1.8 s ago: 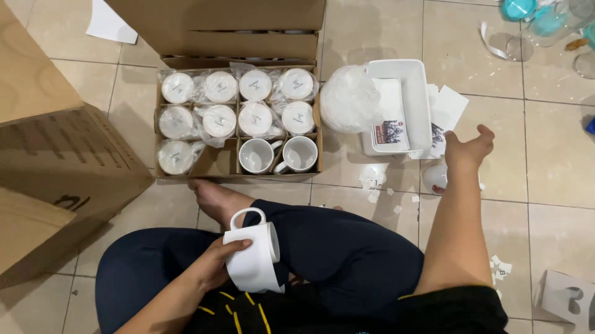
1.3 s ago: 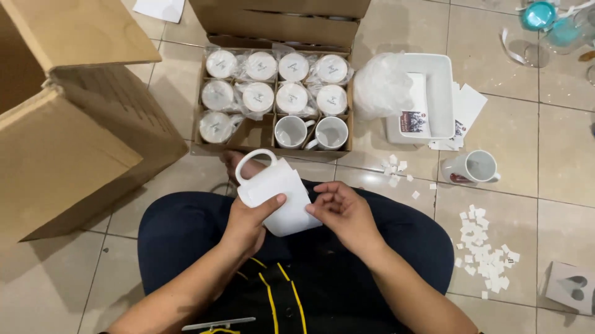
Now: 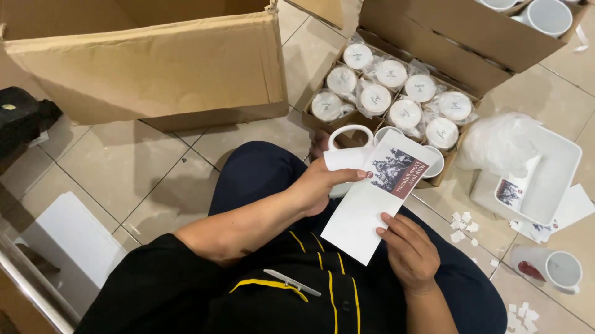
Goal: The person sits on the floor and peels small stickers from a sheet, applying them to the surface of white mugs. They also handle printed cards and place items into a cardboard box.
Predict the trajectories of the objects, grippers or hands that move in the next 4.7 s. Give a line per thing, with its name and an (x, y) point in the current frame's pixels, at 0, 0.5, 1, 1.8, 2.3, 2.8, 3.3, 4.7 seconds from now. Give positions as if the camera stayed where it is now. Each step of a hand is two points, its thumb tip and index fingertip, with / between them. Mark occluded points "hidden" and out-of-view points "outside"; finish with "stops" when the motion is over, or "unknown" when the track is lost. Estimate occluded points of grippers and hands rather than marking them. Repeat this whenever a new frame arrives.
white mug: (349, 162) (349, 159) (382, 185) (402, 201) (401, 204) (400, 205) (393, 198) (372, 177)
printed paper strip: (375, 197) (373, 210) (377, 203) (397, 219) (394, 221) (394, 222) (393, 211) (368, 185)
left hand: (364, 176)/(369, 161) (353, 158)/(353, 152) (381, 195)/(387, 190) (403, 227)/(413, 206) (399, 229)/(406, 216) (399, 230)/(408, 214) (393, 203)/(400, 187) (354, 151)/(372, 157)
right hand: (387, 234)/(381, 229) (392, 234)/(383, 235) (400, 216)/(419, 215) (426, 229)/(433, 190) (425, 231)/(433, 192) (426, 230)/(433, 191) (420, 231)/(431, 183) (402, 204)/(403, 197)

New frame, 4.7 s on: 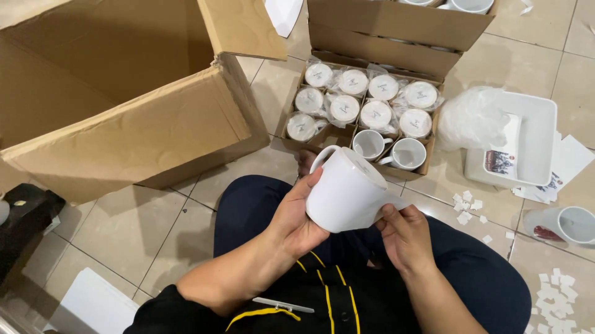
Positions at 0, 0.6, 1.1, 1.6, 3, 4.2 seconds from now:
white mug: (345, 189) (355, 200) (360, 203) (360, 204) (382, 279) (373, 273)
printed paper strip: (347, 197) (351, 205) (355, 208) (356, 210) (388, 258) (377, 251)
left hand: (320, 170)/(341, 170) (330, 179)/(353, 182) (334, 183)/(358, 185) (333, 185)/(358, 186) (357, 321)/(356, 309) (357, 314)/(363, 297)
right hand: (386, 206)/(385, 199) (384, 209)/(383, 198) (387, 208)/(384, 198) (388, 207)/(384, 199) (446, 307)/(401, 269) (402, 333)/(392, 261)

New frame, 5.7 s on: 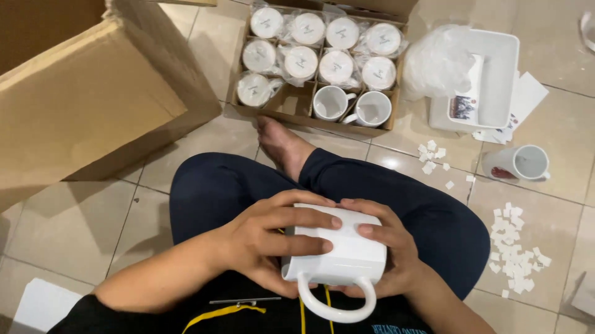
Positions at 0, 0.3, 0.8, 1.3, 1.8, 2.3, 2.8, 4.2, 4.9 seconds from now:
white mug: (336, 249) (348, 223) (344, 182) (342, 182) (344, 183) (344, 185) stops
printed paper strip: (337, 234) (351, 205) (345, 173) (343, 173) (346, 175) stops
small white sticker: hidden hidden hidden hidden hidden hidden (428, 163) hidden (458, 191)
left hand: (310, 292)/(329, 250) (334, 249)/(341, 211) (338, 200)/(339, 168) (335, 198)/(338, 172) (336, 200)/(339, 173) (337, 200)/(339, 173) stops
right hand: (338, 291)/(362, 230) (354, 273)/(367, 189) (461, 184)/(468, 169) (459, 196)/(486, 188) (459, 184)/(486, 177) (477, 216)/(510, 212) (422, 172)/(423, 168) (460, 200)/(458, 191) (455, 194)/(460, 190)

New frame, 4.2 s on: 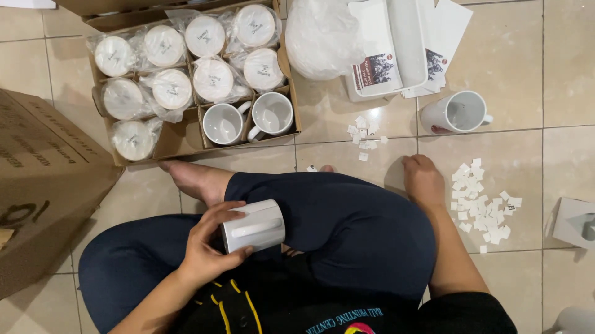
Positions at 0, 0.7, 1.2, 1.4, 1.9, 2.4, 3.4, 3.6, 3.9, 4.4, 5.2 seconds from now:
white mug: (253, 226) (255, 227) (254, 229) (256, 233) (328, 271) (330, 280) (322, 273) (317, 265) (321, 256) (323, 249) (321, 248)
printed paper strip: (252, 214) (254, 216) (253, 217) (255, 221) (334, 258) (335, 266) (327, 261) (325, 252) (329, 244) (330, 237) (328, 235)
small white sticker: hidden (404, 162) (406, 154) (405, 156) (442, 196) (365, 278) hidden hidden hidden hidden hidden
small white sticker: hidden hidden hidden hidden hidden hidden hidden hidden hidden (370, 138) (397, 153)
left hand: (252, 248)/(241, 216) (252, 249)/(244, 218) (252, 250)/(242, 219) (252, 254)/(241, 221) (322, 304)/(330, 288) (323, 307)/(332, 301) (320, 299)/(330, 282) (316, 293)/(322, 273) (319, 286)/(322, 260) (321, 283)/(324, 255) (318, 279)/(321, 252)
right hand: (409, 169)/(405, 160) (401, 167)/(405, 160) (409, 156)/(406, 154) (413, 160)/(402, 157) (443, 193)/(456, 187) (370, 279)/(387, 255) (391, 223)/(405, 214) (404, 170)/(401, 155) (421, 181)/(431, 163) (385, 149)/(371, 141) (405, 160)/(398, 151)

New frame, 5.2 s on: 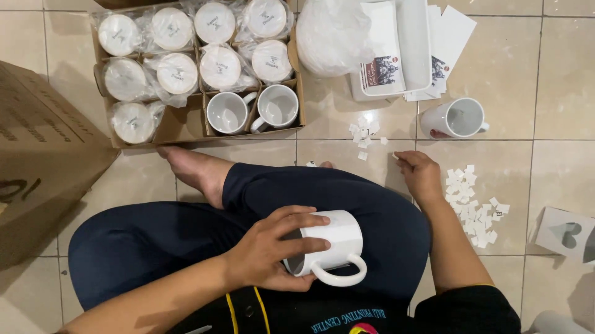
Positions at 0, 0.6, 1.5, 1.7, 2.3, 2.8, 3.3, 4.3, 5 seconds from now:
white mug: (325, 242) (325, 242) (324, 240) (324, 234) (331, 234) (330, 235) (294, 224) (164, 182) (154, 125)
printed paper strip: (333, 230) (333, 230) (331, 228) (329, 222) (331, 226) (328, 229) (291, 235) (147, 182) (147, 136)
small white sticker: (396, 157) (394, 155) (396, 156) (419, 188) (349, 255) (348, 250) hidden hidden hidden
left hand: (320, 273)/(326, 246) (320, 272)/(325, 245) (320, 269)/(324, 237) (322, 261)/(321, 218) (326, 255)/(324, 213) (324, 259)/(323, 215) (285, 247)/(280, 205) (118, 150)/(167, 164) (157, 144)/(155, 126)
right hand: (403, 164)/(397, 154) (394, 158)/(395, 154) (412, 163)/(399, 152) (427, 168)/(442, 164) (353, 254)/(384, 230) (352, 251)/(395, 223) (346, 233)/(368, 196) (167, 216)/(130, 141) (155, 148)/(145, 99)

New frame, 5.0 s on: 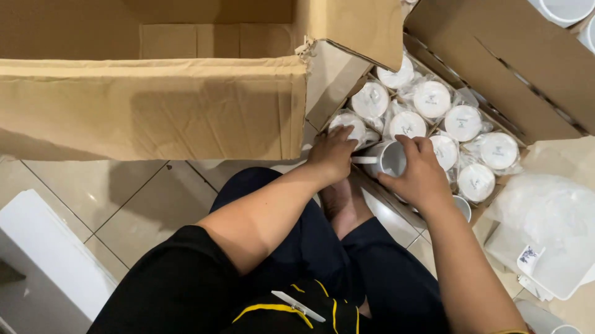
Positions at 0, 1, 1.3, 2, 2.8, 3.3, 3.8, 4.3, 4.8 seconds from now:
white mug: (384, 159) (387, 170) stops
white mug: (347, 128) (373, 142) (387, 210) (396, 282) (421, 291) (368, 250) (347, 213) (355, 225) (357, 227)
small clear plastic bag: (351, 129) (380, 146) (401, 220) (413, 287) outside (362, 316) outside (594, 257) hidden
bundle of plastic bags: (541, 210) (541, 210) (541, 210) (541, 210) (541, 210) (541, 210) (541, 210) (552, 216) (505, 196)
left hand: (350, 158)/(356, 143) (376, 172)/(356, 101) (379, 227)/(388, 174) (389, 247)/(375, 219) (396, 251)/(425, 278) (363, 230)/(390, 251) (344, 196)/(361, 203) (358, 197)/(368, 213) (356, 197)/(365, 213)
right hand: (374, 177)/(398, 139) (408, 158)/(399, 151) (446, 242)/(448, 233) (453, 332)/(427, 333) outside (381, 330)/(367, 297) outside (576, 269)/outside (533, 196)/(529, 193)

